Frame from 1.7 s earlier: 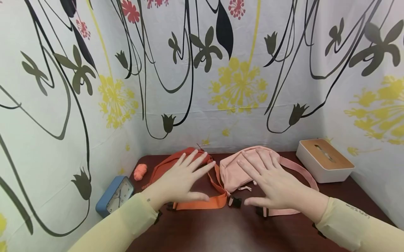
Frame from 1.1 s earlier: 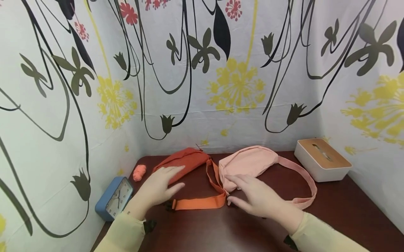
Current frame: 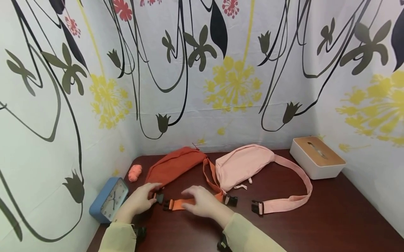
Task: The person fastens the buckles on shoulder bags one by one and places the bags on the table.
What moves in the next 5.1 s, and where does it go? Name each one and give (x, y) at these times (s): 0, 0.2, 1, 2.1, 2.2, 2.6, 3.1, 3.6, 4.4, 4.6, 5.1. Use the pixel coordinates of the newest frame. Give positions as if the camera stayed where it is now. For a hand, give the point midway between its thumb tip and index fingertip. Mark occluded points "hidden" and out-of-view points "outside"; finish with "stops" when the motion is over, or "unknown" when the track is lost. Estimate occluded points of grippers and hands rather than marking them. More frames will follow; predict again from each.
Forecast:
right hand: (185, 199) (182, 199) (175, 205) (174, 195) stops

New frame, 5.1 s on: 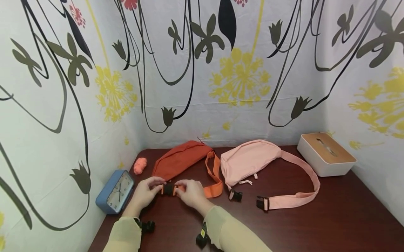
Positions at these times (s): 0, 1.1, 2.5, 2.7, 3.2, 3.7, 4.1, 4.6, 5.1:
left hand: (167, 184) (169, 184) (170, 180) (176, 179) (204, 178) (227, 181) (240, 187) (241, 191) (239, 190)
right hand: (179, 187) (178, 187) (187, 176) (199, 170) (235, 172) (257, 180) (266, 193) (268, 203) (265, 200)

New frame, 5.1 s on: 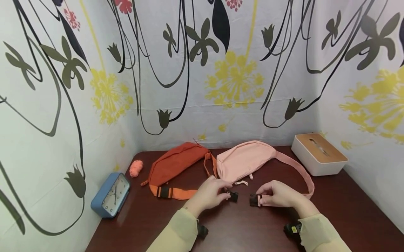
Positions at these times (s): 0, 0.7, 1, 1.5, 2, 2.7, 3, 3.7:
right hand: (261, 200) (258, 193) (257, 192) (251, 193) (248, 194) (243, 196) stops

